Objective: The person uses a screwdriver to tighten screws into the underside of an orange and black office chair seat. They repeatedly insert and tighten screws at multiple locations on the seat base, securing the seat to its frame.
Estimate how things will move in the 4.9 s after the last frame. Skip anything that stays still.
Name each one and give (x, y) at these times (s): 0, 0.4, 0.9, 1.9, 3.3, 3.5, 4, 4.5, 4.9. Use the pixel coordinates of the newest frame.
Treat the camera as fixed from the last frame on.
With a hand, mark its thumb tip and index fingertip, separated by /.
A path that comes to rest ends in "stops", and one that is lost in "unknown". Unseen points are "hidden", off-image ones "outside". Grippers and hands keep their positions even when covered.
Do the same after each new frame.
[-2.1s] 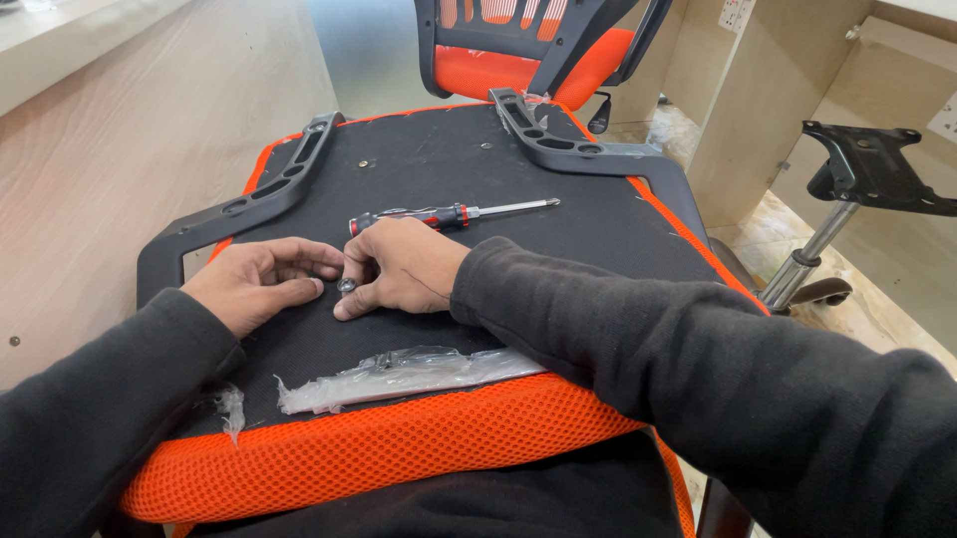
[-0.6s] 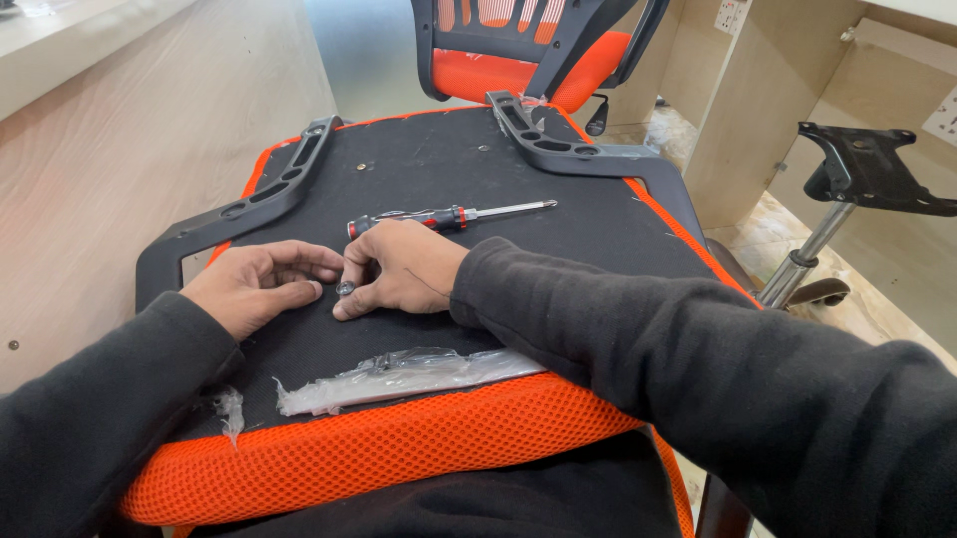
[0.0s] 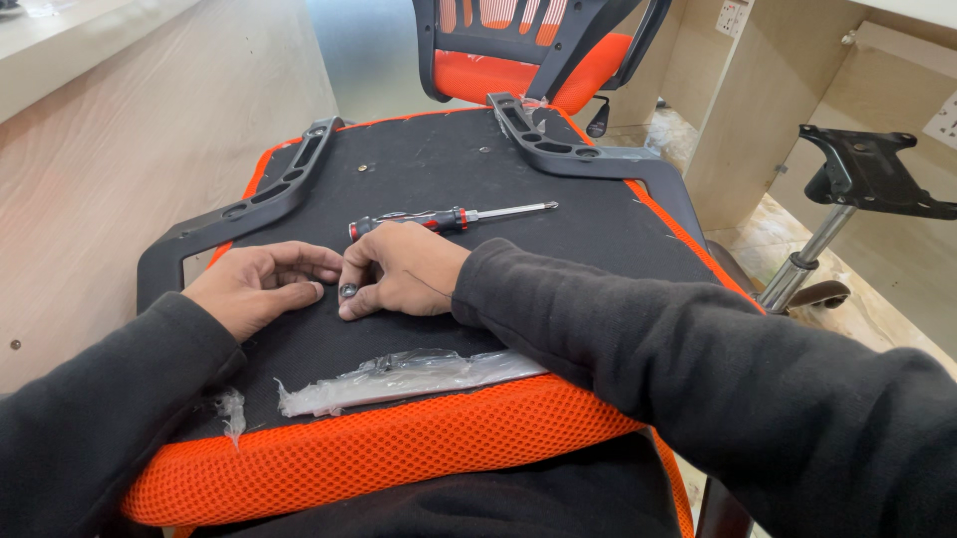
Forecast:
red and black screwdriver: (446, 220) (446, 220) (446, 220) (333, 142) (277, 156) (275, 157) (280, 159) stops
left hand: (315, 291)/(340, 268) (315, 292)/(340, 268) (313, 290)/(339, 267) (338, 297)/(348, 287) (334, 276)/(345, 267) (334, 280)/(348, 277) (336, 283)/(347, 270) stops
right hand: (340, 322)/(356, 302) (343, 323)/(361, 299) (342, 326)/(369, 299) (361, 195)/(361, 207) (293, 224)/(306, 220) (305, 222)/(295, 225) (302, 225)/(301, 221) (307, 228)/(299, 223) (310, 222)/(296, 225)

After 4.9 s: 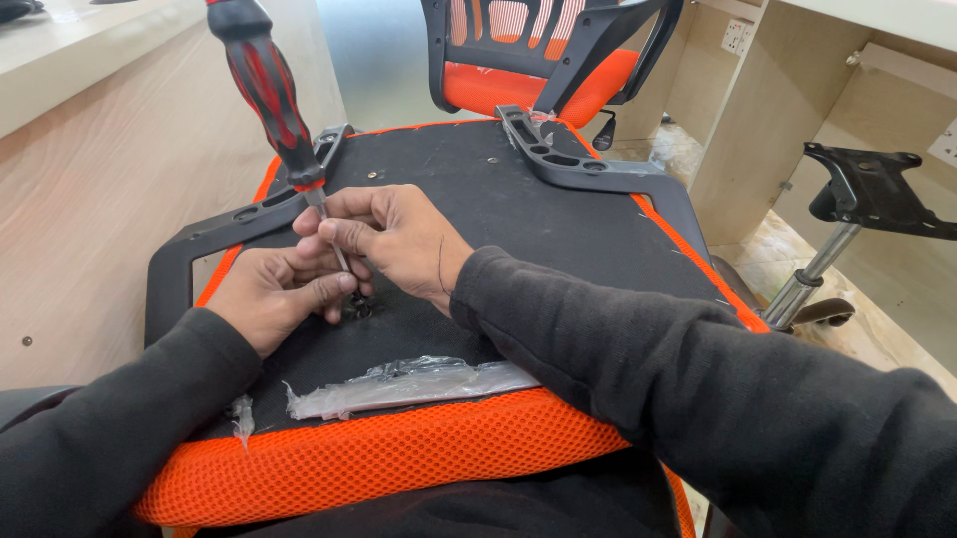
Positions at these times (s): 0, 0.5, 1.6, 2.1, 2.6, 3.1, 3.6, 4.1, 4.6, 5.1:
red and black screwdriver: (302, 164) (306, 168) (308, 175) (306, 171) (308, 179) (317, 177) (307, 183) (307, 186) (311, 180) (309, 188)

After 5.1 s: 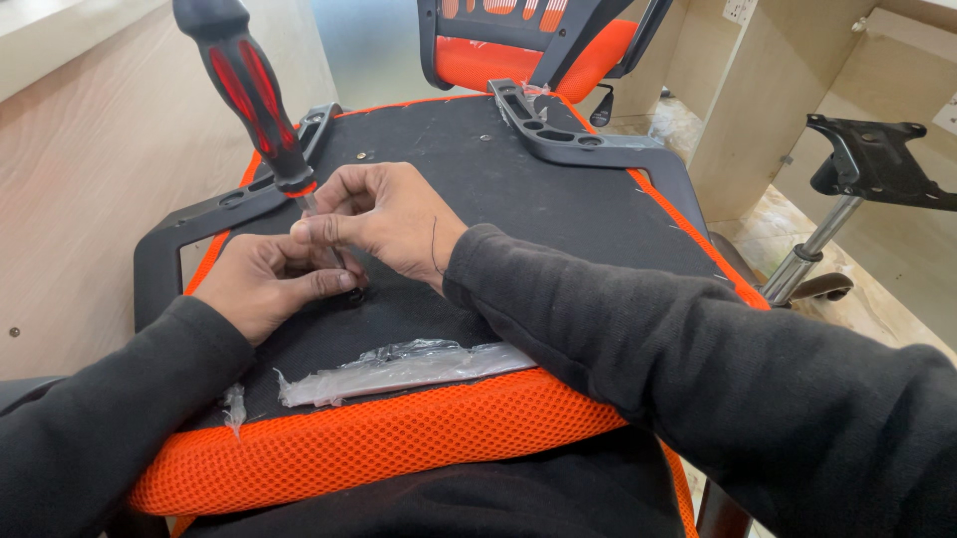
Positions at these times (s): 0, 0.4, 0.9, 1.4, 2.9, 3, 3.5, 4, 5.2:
red and black screwdriver: (292, 169) (289, 167) (293, 169) (294, 172) (286, 179) (288, 175) (284, 186) (292, 182) (421, 27)
left hand: (342, 283)/(351, 274) (344, 282)/(357, 273) (346, 288)/(354, 278) (347, 282)/(358, 278) (343, 283)/(355, 275) (345, 283)/(360, 280) (344, 290)/(354, 282) (343, 288)/(353, 276) (350, 260)/(364, 258)
right hand: (306, 225)/(312, 220) (305, 222)/(304, 220) (303, 222)/(302, 219) (308, 225)/(314, 225) (299, 226)/(313, 220) (302, 219)/(299, 209) (299, 233)/(308, 210) (309, 235)/(303, 230) (418, 6)/(401, 15)

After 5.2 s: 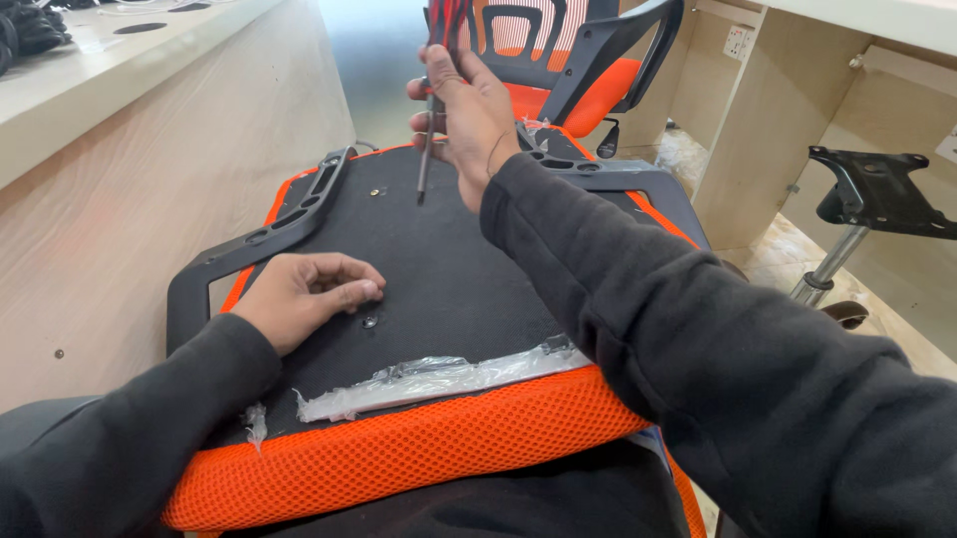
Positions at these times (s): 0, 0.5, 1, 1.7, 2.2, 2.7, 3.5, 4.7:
red and black screwdriver: (438, 72) (409, 109) (360, 93) (368, 86) (359, 88) (337, 99) (332, 107) (340, 108)
small metal screw: (375, 191) (373, 180) (371, 172) hidden hidden hidden hidden hidden
left hand: (367, 287)/(379, 284) (386, 210)/(376, 182) (370, 185)/(367, 169) (357, 166)/(354, 142) (349, 181)/(351, 149) (351, 182)/(350, 154) (368, 172)/(361, 168) (368, 169)/(353, 183)
right hand: (436, 53)/(420, 61) (390, 118)/(393, 89) (340, 108)/(343, 80) (364, 128)/(360, 128) (362, 132)/(356, 130) (356, 141)/(346, 141) (351, 150)/(345, 145) (320, 102)/(327, 99)

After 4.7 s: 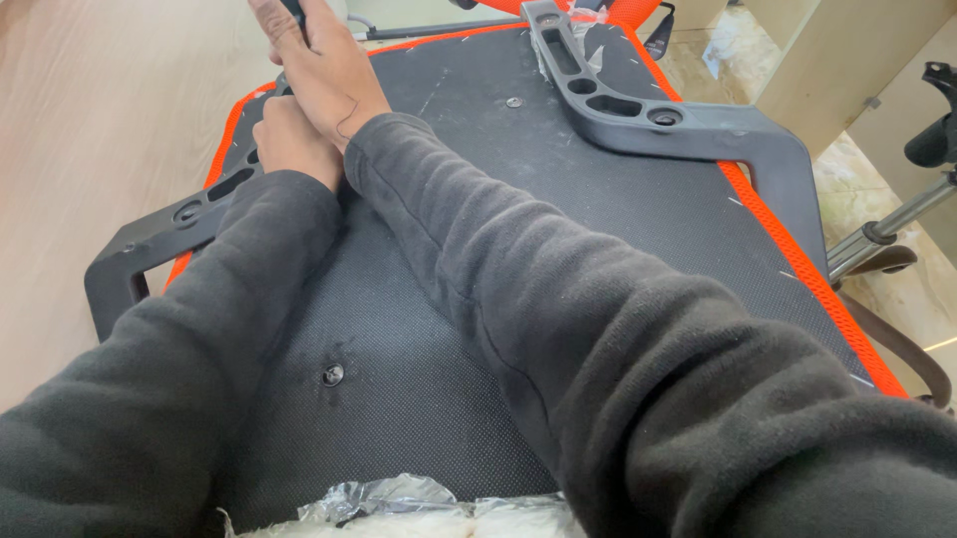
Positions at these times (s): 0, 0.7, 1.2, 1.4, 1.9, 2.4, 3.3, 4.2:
left hand: (344, 106)/(327, 124) (349, 104)/(333, 119) (341, 98)/(329, 104) (344, 97)/(330, 104) (332, 125)/(328, 107) (329, 116)/(326, 104) (342, 114)/(328, 95) (339, 116)/(328, 101)
right hand: (258, 5)/outside (279, 0)/(286, 25) (300, 46)/(299, 49) (291, 68)/(301, 58) (311, 60)/(309, 56) (274, 17)/(285, 35) (306, 62)/(313, 54) (296, 54)/(304, 49)

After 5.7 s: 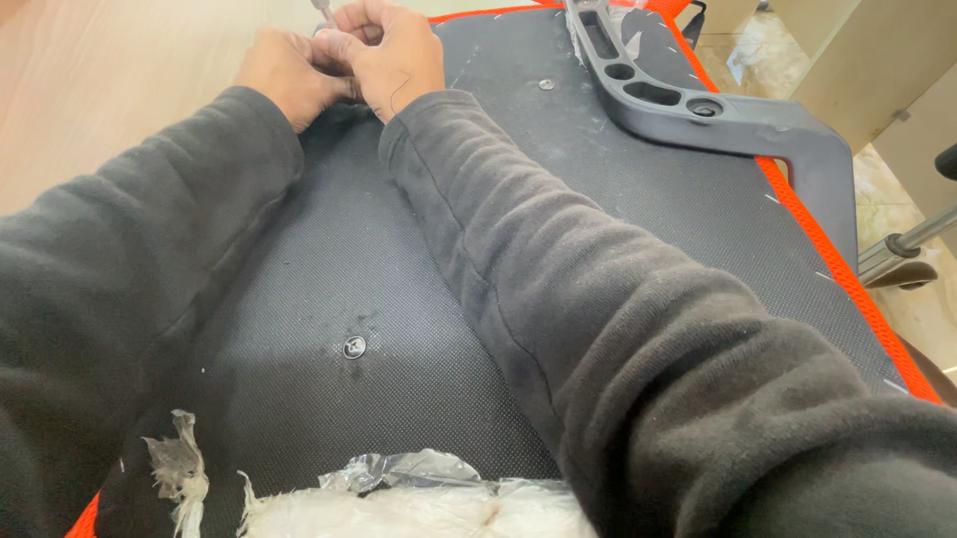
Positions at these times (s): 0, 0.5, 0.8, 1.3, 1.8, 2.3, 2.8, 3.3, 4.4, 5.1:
right hand: (329, 36)/(338, 27) (324, 32)/(332, 22) (330, 33)/(333, 28) (332, 28)/(337, 15) (331, 27)/(332, 17) (335, 23)/(343, 20) (335, 20)/(339, 18) (347, 22)/(333, 28) (337, 30)/(341, 25) (344, 25)/(341, 37)

